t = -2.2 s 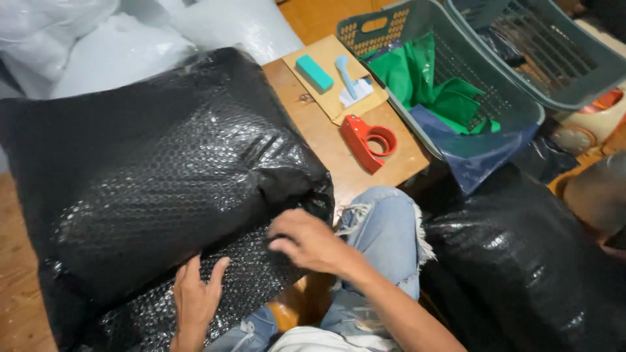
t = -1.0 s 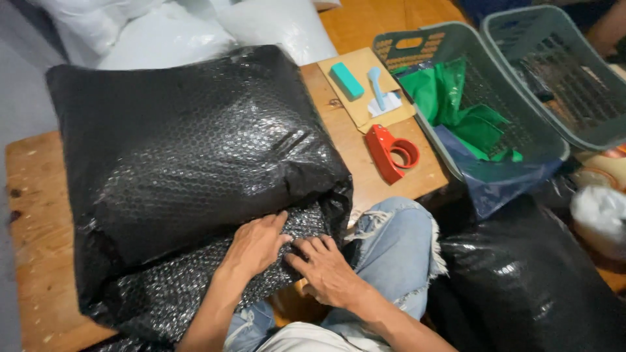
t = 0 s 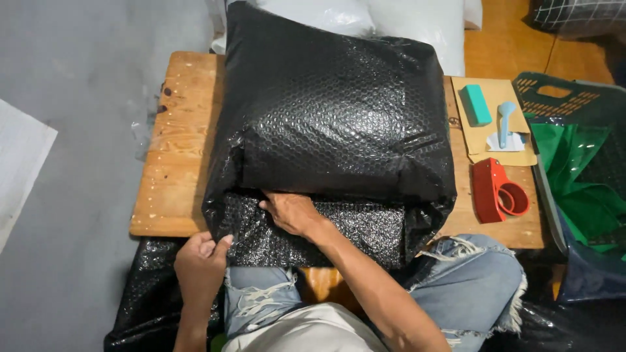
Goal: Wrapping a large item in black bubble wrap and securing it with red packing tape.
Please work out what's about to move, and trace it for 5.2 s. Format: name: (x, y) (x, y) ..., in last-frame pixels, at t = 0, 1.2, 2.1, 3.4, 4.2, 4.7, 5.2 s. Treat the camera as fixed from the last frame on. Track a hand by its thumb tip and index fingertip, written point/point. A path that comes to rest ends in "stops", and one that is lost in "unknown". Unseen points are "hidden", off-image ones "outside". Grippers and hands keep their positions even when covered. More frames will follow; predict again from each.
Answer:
large black bubble-wrapped package: (331, 142) (330, 147) (351, 149) (345, 137) (344, 126) (338, 131) (335, 139)
left hand: (227, 243)/(218, 240) (346, 205)/(352, 182) (391, 204)/(385, 192) (370, 187)/(383, 169) (293, 173)/(295, 167) (282, 175)/(278, 169) (359, 183)/(360, 165)
right hand: (266, 205)/(261, 185) (378, 280)/(373, 262) (424, 235)/(413, 230) (403, 174)/(408, 175) (395, 172)/(403, 176) stops

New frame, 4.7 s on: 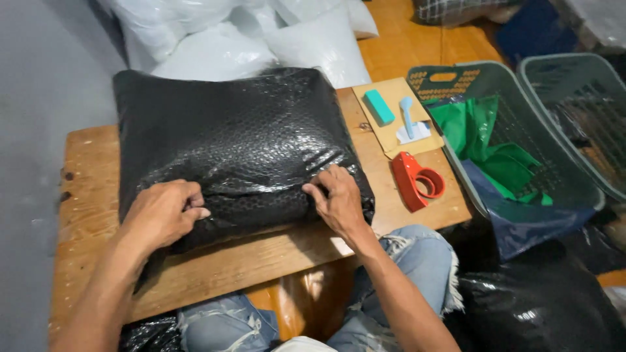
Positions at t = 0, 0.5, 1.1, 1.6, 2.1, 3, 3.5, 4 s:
large black bubble-wrapped package: (240, 161) (234, 170) (250, 148) (268, 142) (263, 143) (224, 165) (224, 177) (231, 186)
small strip of clear tape: hidden hidden hidden hidden hidden (374, 223) (323, 216) (328, 287)
left hand: (198, 217)/(193, 212) (272, 204)/(269, 188) (296, 188)/(290, 183) (297, 187)/(289, 186) (298, 184)/(289, 185) (296, 185)/(293, 174) (296, 190)/(294, 184) (322, 300)/(307, 280)
right hand: (304, 187)/(314, 189) (304, 187)/(313, 188) (319, 184)/(320, 185) (470, 236)/(466, 234) (447, 228)/(441, 228) (373, 223)/(392, 187) (330, 223)/(343, 185) (340, 293)/(350, 251)

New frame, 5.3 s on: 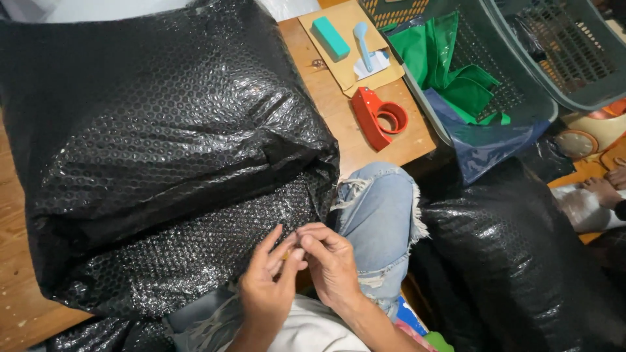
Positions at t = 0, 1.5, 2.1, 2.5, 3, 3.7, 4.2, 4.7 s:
large black bubble-wrapped package: (166, 152) (168, 157) (173, 154) (169, 153) (169, 149) (167, 133) (166, 138) (172, 129)
small strip of clear tape: (296, 244) (296, 214) (287, 187) (287, 204) (288, 197) (266, 114) (267, 102) (261, 95)
left hand: (300, 259)/(280, 229) (274, 195)/(267, 189) (202, 194)/(207, 191) (228, 205)/(214, 195) (264, 175)/(267, 173) (266, 154)/(254, 118) (208, 192)/(213, 150) (136, 191)/(141, 192)
right hand: (305, 241)/(304, 240) (299, 246)/(300, 220) (291, 210)/(292, 188) (295, 224)/(289, 206) (294, 219)/(290, 200) (263, 138)/(270, 107) (259, 138)/(269, 97) (255, 138)/(260, 95)

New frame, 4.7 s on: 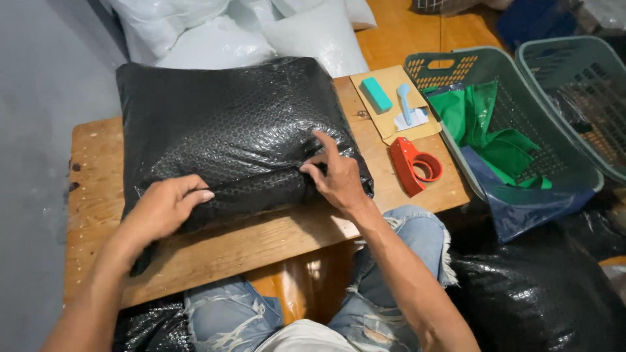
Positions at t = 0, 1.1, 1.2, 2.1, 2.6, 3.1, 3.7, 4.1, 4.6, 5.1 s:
large black bubble-wrapped package: (240, 152) (234, 157) (232, 158) (227, 159) (224, 161) (225, 162) (229, 159) (234, 158) (234, 155) (241, 152)
small strip of clear tape: (316, 132) (316, 130) (320, 130) (297, 165) (304, 159) (293, 167) (294, 162) (292, 167) (297, 165) (299, 166)
left hand: (203, 198)/(206, 199) (288, 169)/(286, 169) (288, 169)/(287, 171) (289, 166)/(289, 172) (287, 166)/(288, 173) (288, 167)/(288, 173) (286, 165)/(288, 170) (285, 166)/(288, 169) (287, 172)/(287, 166) (291, 170)/(291, 163)
right hand: (305, 167)/(315, 131) (317, 167)/(319, 128) (317, 165)/(321, 127) (306, 167)/(303, 165) (313, 155)/(308, 151) (301, 169)/(294, 165) (300, 167)/(296, 162) (297, 167)/(294, 160) (302, 166)/(314, 126) (305, 157)/(308, 156)

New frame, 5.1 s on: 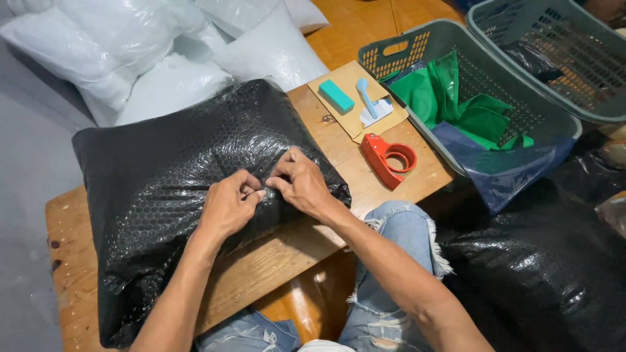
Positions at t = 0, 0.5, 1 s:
left hand: (259, 198)/(258, 190) (260, 192)/(242, 173) (253, 185)/(232, 174)
right hand: (269, 183)/(273, 180) (265, 190)/(276, 177) (266, 172)/(283, 173)

